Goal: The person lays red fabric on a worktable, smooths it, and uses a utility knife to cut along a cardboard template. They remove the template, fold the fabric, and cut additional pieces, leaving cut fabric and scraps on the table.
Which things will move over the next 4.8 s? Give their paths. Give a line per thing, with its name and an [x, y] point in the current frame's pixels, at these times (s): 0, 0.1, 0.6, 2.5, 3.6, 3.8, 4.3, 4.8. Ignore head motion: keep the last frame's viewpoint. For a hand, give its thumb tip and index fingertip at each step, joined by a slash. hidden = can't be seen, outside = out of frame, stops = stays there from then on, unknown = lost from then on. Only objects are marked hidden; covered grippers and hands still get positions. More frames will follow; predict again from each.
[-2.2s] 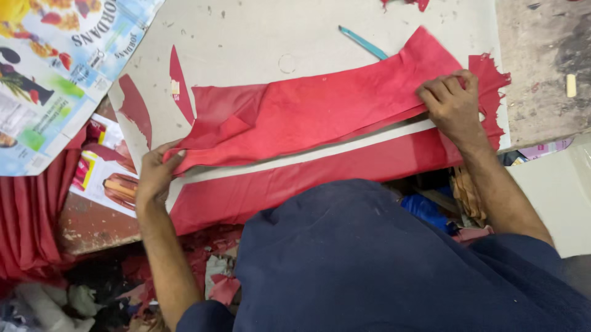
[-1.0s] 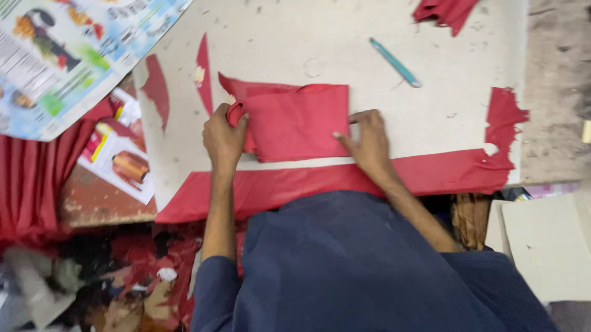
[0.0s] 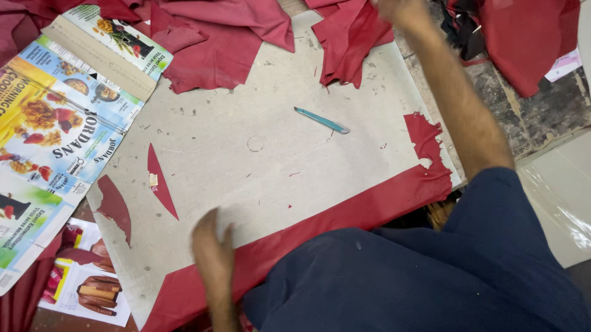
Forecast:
large ragged red leather sheet: [332, 219] [332, 219] [312, 237] [322, 172] [294, 178] [303, 174] [300, 187] [321, 171]
teal utility knife: [322, 121] [322, 121] [309, 119] [466, 124] stops
left hand: [231, 227]/[214, 213] [199, 252]/[168, 242] [180, 266]/[172, 267] [168, 195]/[144, 201] [140, 214]/[125, 219] [210, 212]/[192, 186] [163, 203]/[135, 192] [270, 167]/[239, 167]
right hand: [365, 40]/[365, 20] [363, 77]/[362, 59] [321, 137]/[313, 125] [403, 104]/[444, 88] [143, 263]/[132, 219] [161, 272]/[138, 229] [373, 133]/[385, 108] [391, 123]/[405, 99]

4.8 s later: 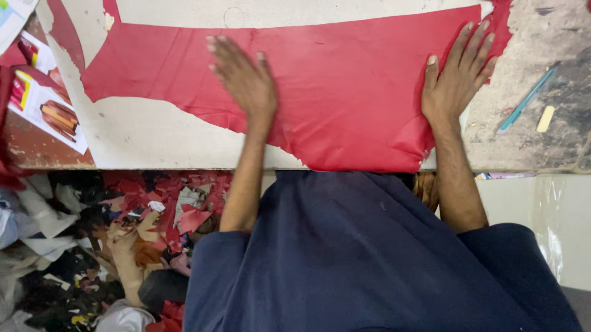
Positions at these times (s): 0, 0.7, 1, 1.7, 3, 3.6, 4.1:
large ragged red leather sheet: [319, 83] [372, 60] [351, 69] [332, 79] [318, 99] [359, 94] [326, 73]
left hand: [262, 54]/[226, 40] [317, 87]/[304, 49] [239, 39]/[188, 29] [376, 113]/[346, 37] [379, 111]/[356, 28] [339, 67]/[295, 47] [463, 99]/[479, 72]
right hand: [430, 54]/[471, 25] [446, 66]/[463, 31] [443, 66]/[462, 30] [375, 108]/[363, 80] [388, 106]/[376, 72] [404, 122]/[404, 71] outside

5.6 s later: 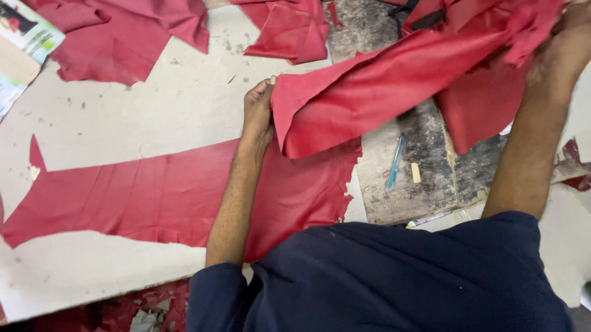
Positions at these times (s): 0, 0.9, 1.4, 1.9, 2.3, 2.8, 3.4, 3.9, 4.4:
large ragged red leather sheet: [199, 194] [199, 194] [199, 194] [235, 184] [238, 180] [238, 180] [218, 183] [219, 187] [205, 185]
crumpled red leather offcut: [397, 81] [319, 97] [57, 19] hidden hidden hidden hidden hidden hidden
light red leather pattern piece: hidden hidden hidden hidden hidden [252, 112] [229, 124] stops
left hand: [271, 81]/[282, 85] [273, 120]/[245, 86] [146, 81]/[80, 54] [87, 194]/[51, 212] [70, 213]/[51, 237] [123, 222]/[123, 228] [55, 203]/[23, 208] [39, 219]/[5, 217] [30, 227]/[13, 228]
right hand: [544, 17]/[552, 0] [385, 96]/[375, 86] unknown

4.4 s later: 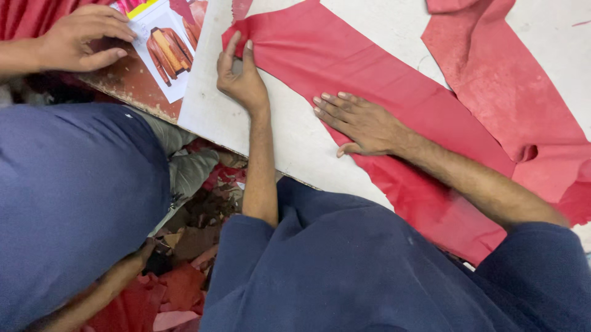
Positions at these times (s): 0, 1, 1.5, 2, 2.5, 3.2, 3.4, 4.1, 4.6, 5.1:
large ragged red leather sheet: [416, 129] [401, 125] [414, 129] [411, 125] [454, 151] stops
large white cutting board: [305, 148] [305, 148] [305, 148] [305, 148] [305, 148] [302, 150] [307, 164] [450, 279] hidden hidden
left hand: [249, 44]/[238, 34] [244, 39]/[233, 26] [246, 37]/[233, 22] [245, 33]/[231, 17] [255, 146]/[221, 135] [298, 158]/[263, 145] [286, 163]/[253, 148] [318, 220]/[317, 199] [299, 229]/[304, 217] [306, 241]/[311, 231]

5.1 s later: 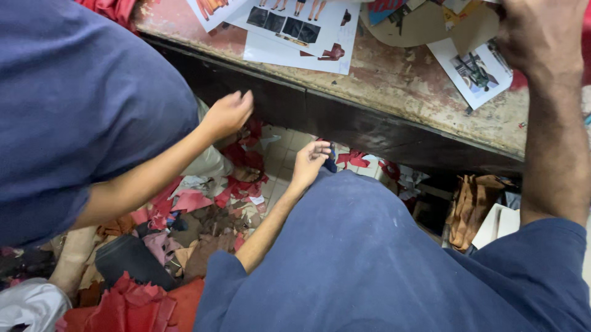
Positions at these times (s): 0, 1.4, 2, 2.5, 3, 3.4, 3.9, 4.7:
large ragged red leather sheet: [440, 64] [440, 64] [440, 64] [440, 64] [440, 64] [445, 39] [442, 23] [444, 32]
large white cutting board: hidden [401, 16] [334, 31] [337, 37] outside stops
left hand: [327, 153]/[330, 141] [243, 171]/[249, 165] [366, 160]/[365, 150] [337, 102]/[337, 87] [462, 76]/[460, 34] outside outside outside
right hand: [502, 5]/outside [469, 33]/[462, 30] [429, 80]/[422, 63] [417, 99]/[414, 72] [385, 124]/[405, 89] [437, 110]/[457, 84] [456, 24]/outside [328, 14]/outside

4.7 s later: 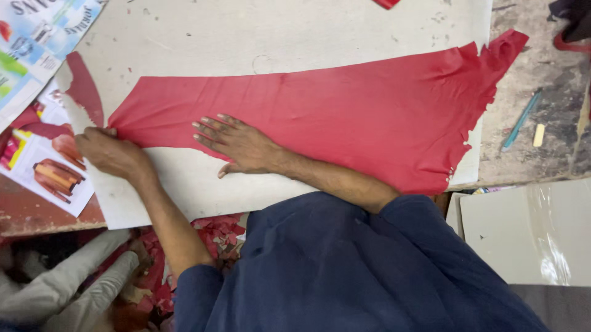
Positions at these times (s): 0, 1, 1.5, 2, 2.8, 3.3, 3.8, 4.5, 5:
large ragged red leather sheet: [342, 115] [324, 173] stops
light red leather pattern piece: hidden outside [419, 86] [352, 126] [321, 126] [317, 129] [333, 124] [297, 127] [301, 123]
left hand: [101, 133]/[109, 135] [102, 124]/[52, 139] unknown
right hand: [221, 179]/[197, 132] outside [442, 99]/[473, 63] [427, 140]/[442, 113] [350, 156]/[370, 128] [339, 177]/[364, 144] [353, 165]/[376, 130] [357, 162]/[380, 128] [355, 159]/[380, 126]

